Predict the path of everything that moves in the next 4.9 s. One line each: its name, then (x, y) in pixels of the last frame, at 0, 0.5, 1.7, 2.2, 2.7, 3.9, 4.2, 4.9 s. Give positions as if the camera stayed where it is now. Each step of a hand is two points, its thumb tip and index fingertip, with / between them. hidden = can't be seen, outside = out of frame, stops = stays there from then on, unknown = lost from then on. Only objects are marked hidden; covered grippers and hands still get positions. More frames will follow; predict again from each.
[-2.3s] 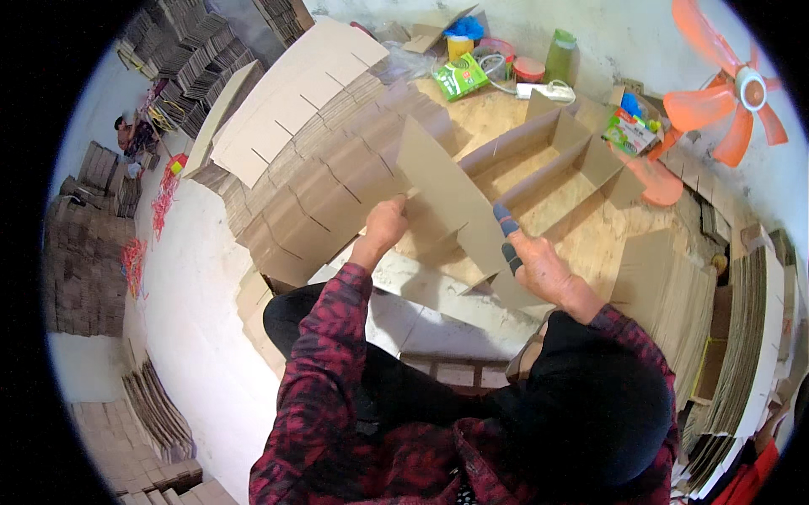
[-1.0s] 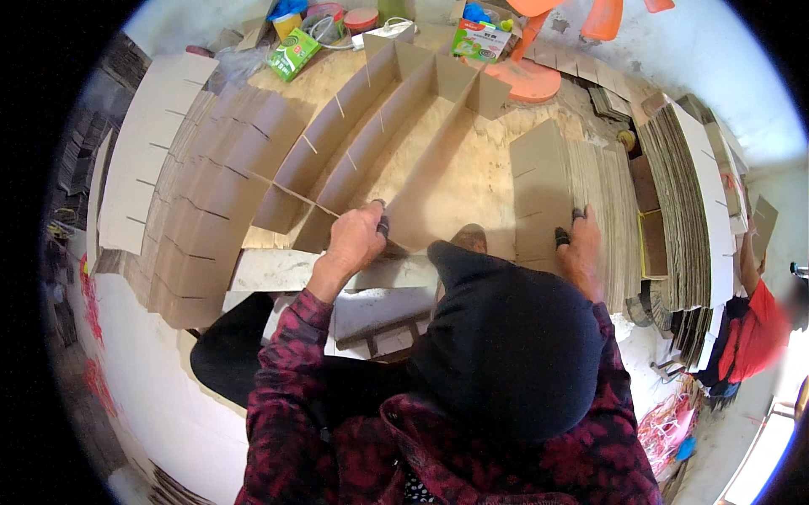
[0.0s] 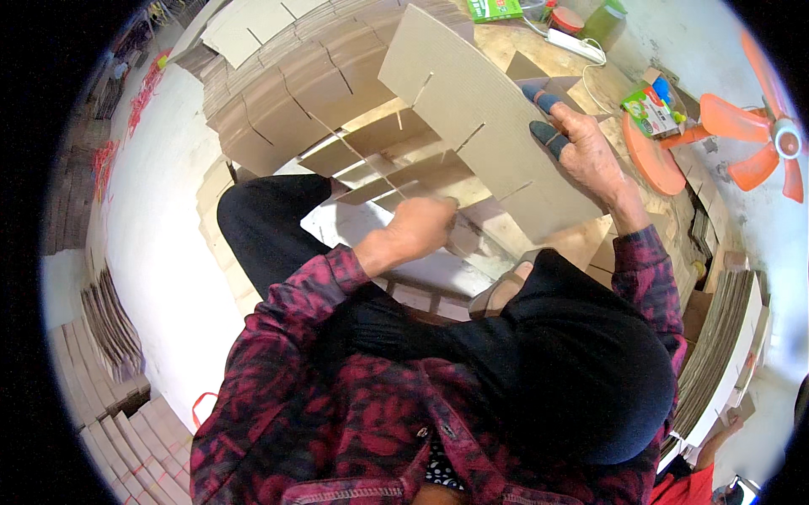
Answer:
cardboard divider grid: (423, 170) (433, 167) (482, 162) (491, 156) (478, 156) (446, 154) (479, 146) (490, 158)
short slotted cardboard strip: (487, 126) (440, 135) (436, 161) (448, 167) (435, 164) (426, 148) (431, 146) (448, 163)
short slotted cardboard strip: (633, 258) (633, 258) (633, 258) (639, 246) (687, 272) (503, 119) (500, 133) (507, 151)
left hand: (439, 224)/(442, 216) (441, 232)/(443, 221) (436, 232)/(438, 221) (411, 229)/(415, 216) (451, 213)/(456, 205) (477, 218)/(485, 205) (477, 214)/(486, 200) (468, 215)/(472, 207)
right hand: (539, 129)/(528, 103) (508, 140)/(486, 119) (480, 194)/(460, 168) (596, 251)/(619, 229) (669, 317)/(679, 313) (561, 164)/(550, 130) (546, 169)/(528, 142) (530, 173)/(517, 156)

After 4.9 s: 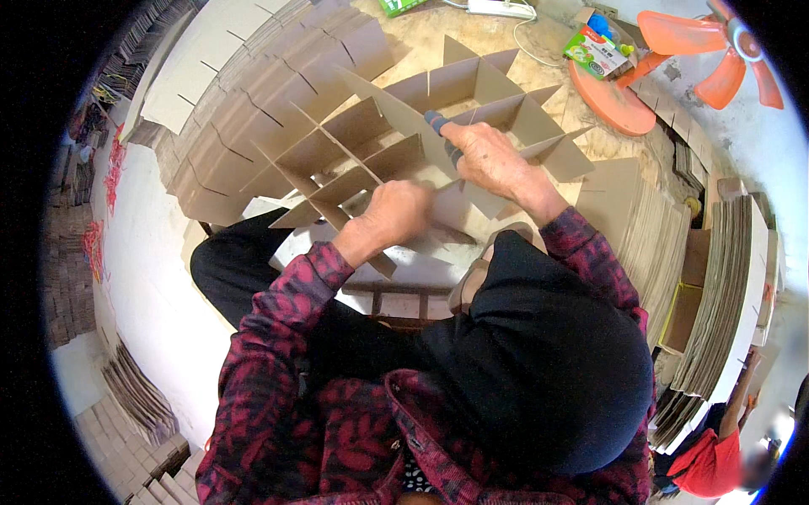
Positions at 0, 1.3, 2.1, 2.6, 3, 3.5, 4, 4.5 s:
cardboard divider grid: (423, 149) (408, 151) (409, 150) (409, 147) (407, 145) (432, 189) (428, 99) (165, 291)
short slotted cardboard strip: (316, 205) (304, 204) (306, 199) (306, 199) (302, 195) hidden hidden hidden
short slotted cardboard strip: (367, 170) (345, 170) (353, 170) (354, 169) (355, 168) hidden hidden hidden
short slotted cardboard strip: (423, 139) (393, 138) (402, 135) (399, 133) (401, 130) hidden hidden hidden
short slotted cardboard strip: (607, 202) (555, 112) (501, 97) (479, 101) (476, 123) hidden hidden hidden
left hand: (416, 213)/(418, 204) (454, 201)/(459, 183) (473, 198)/(472, 189) (476, 196)/(472, 186) (458, 205)/(469, 192) (356, 233)/(376, 182) (270, 162)/(272, 155) (164, 330)/(155, 321)
right hand: (463, 153)/(445, 139) (609, 167)/(617, 146) (560, 114)/(546, 78) (537, 130)/(514, 93) (518, 147)/(509, 133) (431, 187)/(423, 172) (598, 302)/(611, 288) (608, 281)/(620, 264)

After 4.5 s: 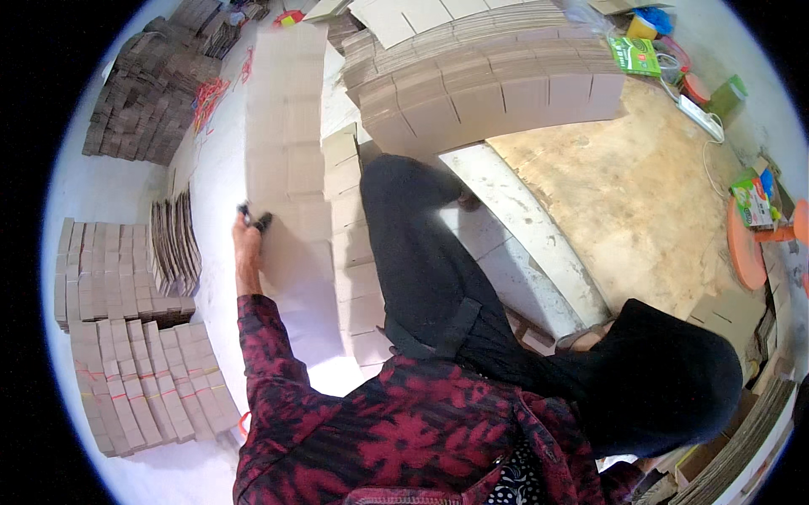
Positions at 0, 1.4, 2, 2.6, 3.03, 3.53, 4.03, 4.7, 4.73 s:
short slotted cardboard strip: hidden (656, 87) (670, 129) (661, 154) (654, 150) (667, 134) (673, 154) (661, 172) (661, 171)
long slotted cardboard strip: (493, 111) (510, 139) (561, 171) (561, 205) (555, 196) (578, 197) (591, 214) (557, 219) (559, 217)
long slotted cardboard strip: hidden hidden (542, 92) (563, 86) (550, 95) (568, 132) (602, 145) (609, 168) (609, 167)
long slotted cardboard strip: hidden hidden hidden hidden hidden (532, 108) (532, 108) (557, 128) (558, 128)
left hand: (265, 218)/(258, 204) (593, 123)/(598, 120) (636, 173)/(643, 167) (561, 73)/(562, 60) (551, 84)/(557, 80) (589, 139)/(594, 136) (646, 165)/(650, 159) (559, 127)/(567, 122) (564, 129)/(571, 124)
right hand: (680, 389)/(694, 381) (671, 160)/(690, 115) (670, 194)/(684, 160) (673, 174)/(681, 155) (666, 174)/(672, 144) (678, 186)/(689, 145) (684, 207)/(691, 169) (668, 202)/(678, 162) (670, 202)/(680, 162)

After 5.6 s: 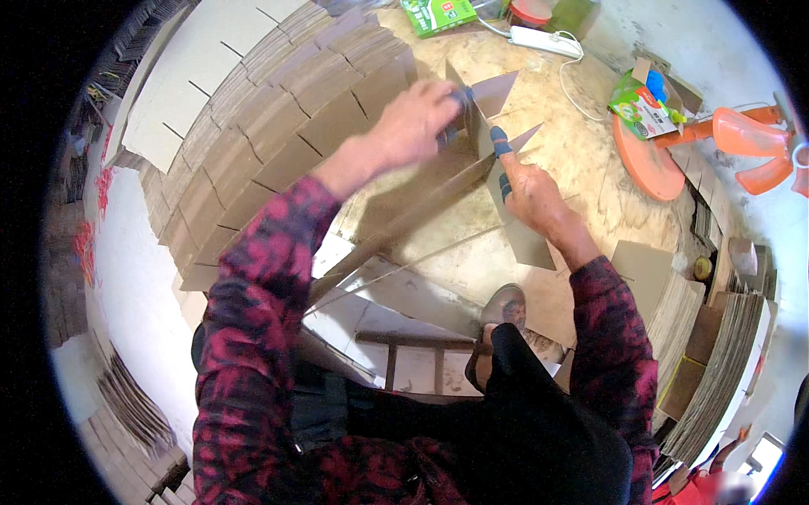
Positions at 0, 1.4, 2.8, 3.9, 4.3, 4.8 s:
short slotted cardboard strip: (499, 170) (592, 130) (593, 140) (582, 130) (593, 121) (588, 123)
long slotted cardboard strip: (423, 259) (495, 232) (445, 250) (452, 280) (464, 260) (463, 282)
long slotted cardboard strip: (411, 217) (464, 182) (393, 220) (431, 216) (461, 190) (463, 208)
long slotted cardboard strip: (386, 164) (424, 135) (342, 179) (421, 157) (432, 131) (421, 143)
short slotted cardboard strip: (642, 278) (674, 274) (425, 198) (408, 208) (397, 211) (394, 228)
left hand: (435, 140)/(446, 124) (392, 287)/(400, 272) (416, 264)/(418, 258) (389, 235)/(381, 202) (335, 184)/(336, 179) (333, 201)/(332, 197)
right hand: (514, 183)/(501, 148) (652, 325)/(681, 309) (513, 216)/(507, 162) (490, 260)/(469, 218) (483, 268)/(469, 258) (485, 283)/(470, 271)

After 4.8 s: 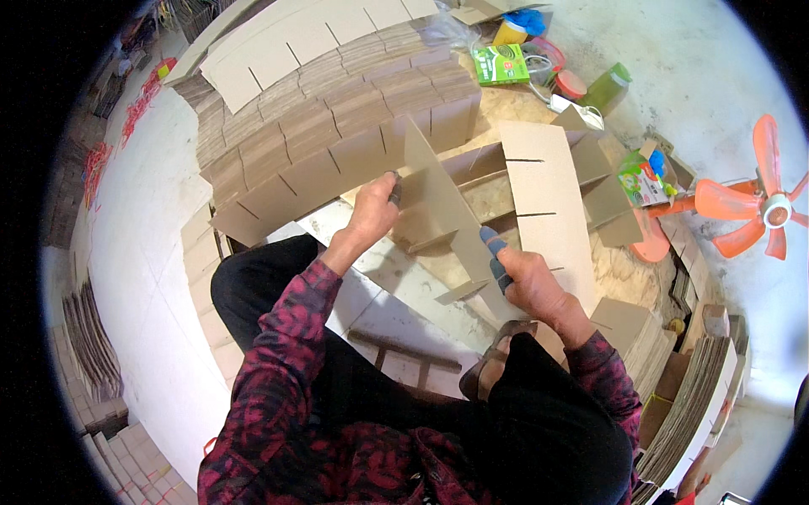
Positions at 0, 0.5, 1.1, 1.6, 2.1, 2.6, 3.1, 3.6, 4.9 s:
short slotted cardboard strip: (600, 177) (602, 184) (616, 224) (571, 200) (568, 196) (569, 194) (586, 212) (596, 234) (567, 237)
long slotted cardboard strip: (480, 284) (497, 279) (490, 285) (474, 300) (482, 296) (486, 278) (534, 259) (517, 276) (496, 295)
long slotted cardboard strip: (493, 225) (495, 224) (477, 232) (434, 250) (430, 249) (433, 249) (496, 218) (505, 225) (466, 248)
long slotted cardboard strip: (478, 164) (475, 179) (462, 179) (398, 211) (396, 209) (397, 204) (465, 183) (493, 190) (445, 212)
short slotted cardboard strip: (449, 217) (452, 228) (423, 249) (388, 264) (390, 259) (383, 249) (389, 249) (384, 253) (365, 279)
short slotted cardboard strip: (550, 212) (550, 212) (553, 229) (496, 221) (475, 219) (464, 212) (438, 215) (447, 237) (415, 251)
short slotted cardboard strip: (619, 328) (619, 328) (619, 328) (619, 328) (619, 328) (619, 328) (619, 328) (619, 328) (648, 279)
left hand: (394, 189)/(393, 186) (446, 269)/(448, 232) (448, 294)/(450, 285) (437, 306)/(436, 299) (450, 306)/(452, 295) (443, 311)/(446, 295) (438, 305)/(439, 293) (422, 303)/(429, 294) (457, 304)/(460, 295)
right hand: (505, 280)/(498, 266) (507, 270)/(498, 257) (589, 265)/(587, 253) (563, 267)/(558, 223) (546, 253)/(532, 210) (525, 253)/(508, 216) (488, 272)/(470, 246) (478, 279)/(465, 258) (648, 340)/(655, 334)

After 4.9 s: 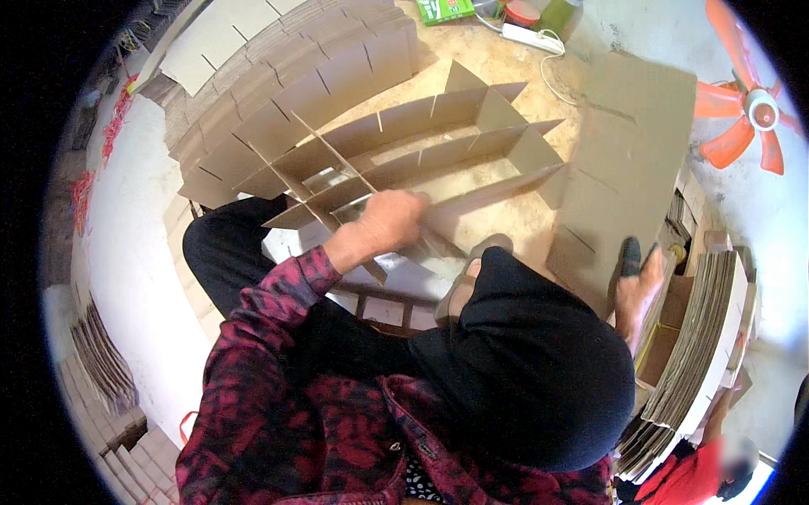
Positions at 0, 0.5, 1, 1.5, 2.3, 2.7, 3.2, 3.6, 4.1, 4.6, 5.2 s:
short slotted cardboard strip: (508, 129) hidden hidden hidden hidden hidden hidden hidden hidden hidden (493, 103)
long slotted cardboard strip: (449, 208) (444, 216) (445, 219) (442, 212) (436, 208) (482, 202) (485, 206) (484, 203) (490, 199) (491, 200) (486, 206)
long slotted cardboard strip: (411, 164) (404, 169) (390, 178) (390, 181) (407, 170) (421, 167) (417, 167) stops
long slotted cardboard strip: (379, 129) (370, 131) (354, 137) (349, 141) (371, 128) (385, 121) (389, 124) (384, 124) (372, 129) (374, 130) (379, 125)
short slotted cardboard strip: (622, 177) (542, 116) (458, 124) (437, 126) (408, 157) (400, 152) (402, 157) (401, 156) stops
short slotted cardboard strip: hidden (487, 143) (487, 143) (487, 143) (487, 143) (507, 166) (546, 122) (515, 120) (493, 111) (500, 118) (468, 132)
left hand: (407, 222)/(410, 213) (406, 230)/(410, 219) (413, 229)/(416, 220) (415, 233)/(420, 218) (399, 232)/(404, 219) (450, 218)/(459, 203) (461, 217)/(462, 208) (463, 218)/(466, 206) (466, 217)/(468, 209) (468, 218)/(468, 211) (458, 218)/(460, 209)
right hand: (633, 242)/(641, 237) (584, 141)/(587, 121) (502, 135)/(499, 92) (491, 130)/(472, 97) (485, 178)/(478, 162) (551, 168)/(562, 153) (593, 135)/(594, 111) (552, 119)/(543, 88) (543, 113)/(530, 84) (545, 115)/(527, 86) (502, 146)/(488, 126)

